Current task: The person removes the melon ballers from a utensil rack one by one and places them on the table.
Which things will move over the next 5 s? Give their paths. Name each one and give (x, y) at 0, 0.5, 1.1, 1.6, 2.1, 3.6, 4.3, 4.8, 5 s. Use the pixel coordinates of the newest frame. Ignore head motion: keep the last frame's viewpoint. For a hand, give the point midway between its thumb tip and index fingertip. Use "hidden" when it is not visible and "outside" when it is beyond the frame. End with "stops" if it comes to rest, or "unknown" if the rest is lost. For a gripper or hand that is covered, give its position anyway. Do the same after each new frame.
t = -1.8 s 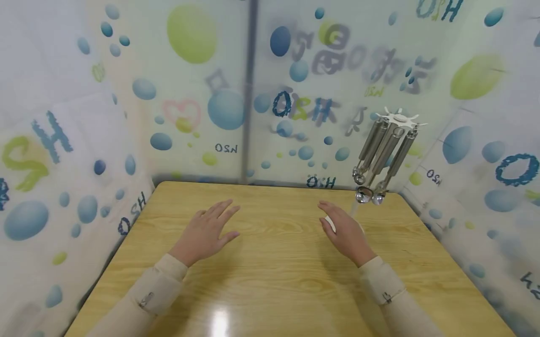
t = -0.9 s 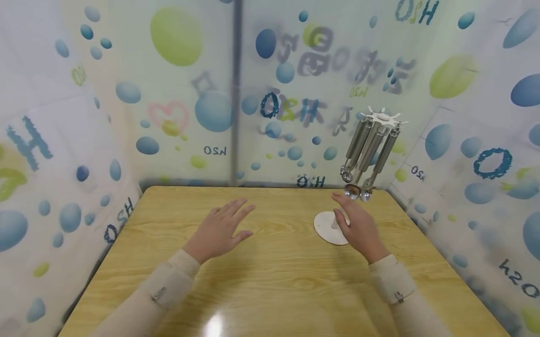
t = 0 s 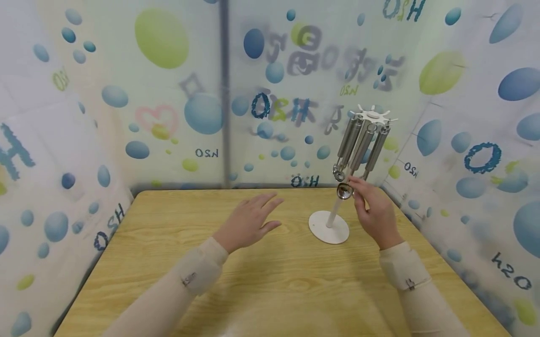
left hand: (278, 211) (292, 203) (308, 195) (326, 180) (330, 175) (352, 156) (358, 151) stops
right hand: (349, 187) (367, 174) (392, 144) (400, 112) (381, 109) (376, 115) stops

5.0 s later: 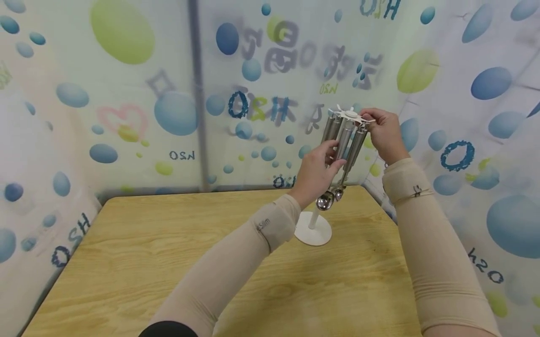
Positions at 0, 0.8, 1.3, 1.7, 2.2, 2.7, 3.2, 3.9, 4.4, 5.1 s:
steel melon baller scoop: (336, 162) (319, 170) (303, 179) (292, 187) (286, 199) (285, 210) (284, 219) (282, 231) (280, 237) (283, 240)
left hand: (339, 151) (320, 159) (304, 165) (294, 174) (286, 185) (284, 196) (281, 205) (278, 215) (276, 223) (277, 227)

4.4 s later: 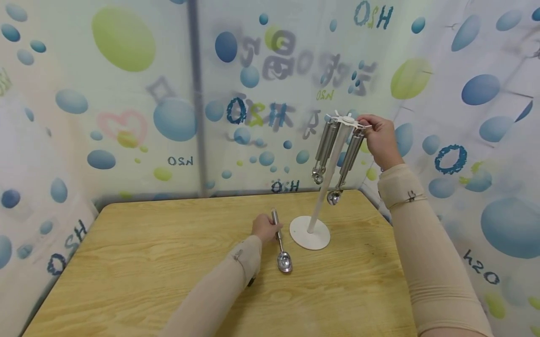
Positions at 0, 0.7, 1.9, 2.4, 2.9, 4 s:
steel melon baller scoop: (279, 241) (282, 243) (285, 251) stops
left hand: (275, 227) (276, 231) (312, 184) (326, 169) (333, 158) (343, 149)

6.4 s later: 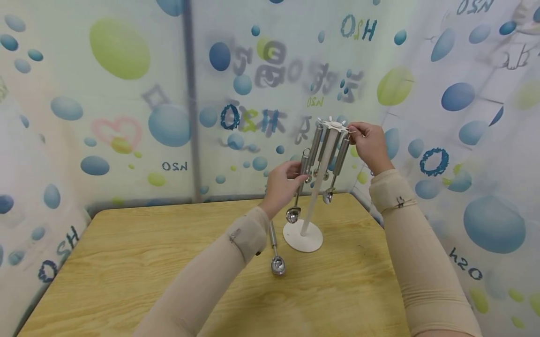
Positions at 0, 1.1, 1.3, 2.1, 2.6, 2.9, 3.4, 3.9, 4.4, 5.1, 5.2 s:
steel melon baller scoop: (300, 185) (276, 194) (273, 196) (261, 211) (257, 222) (254, 231) (254, 240) (254, 244) (255, 245) (253, 247) (259, 255)
left hand: (303, 170) (278, 181) (275, 183) (262, 193) (258, 200) (255, 207) (255, 217) (254, 223) (254, 229) stops

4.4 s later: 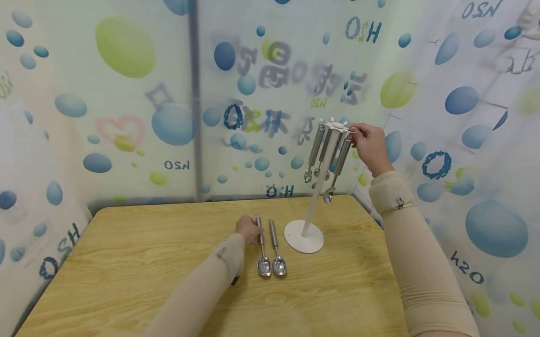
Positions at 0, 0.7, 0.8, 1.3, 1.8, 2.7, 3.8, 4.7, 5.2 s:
left hand: (256, 229) (254, 232) (253, 230) (266, 207) (291, 192) (316, 171) (327, 164) (332, 158) (335, 157)

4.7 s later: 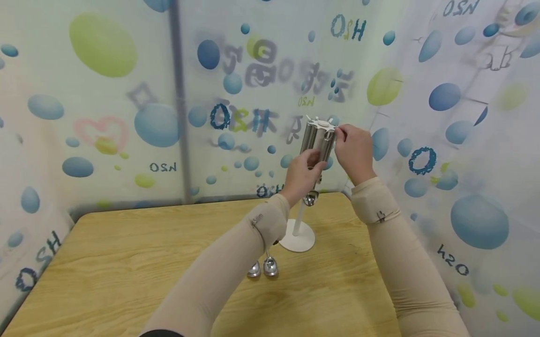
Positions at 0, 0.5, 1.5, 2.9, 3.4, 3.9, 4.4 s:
steel melon baller scoop: (320, 167) (321, 167) (292, 174) (272, 184) (263, 188) (255, 193) (245, 199)
left hand: (319, 156) (323, 156) (294, 161) (273, 173) (263, 178) (256, 182) (247, 188)

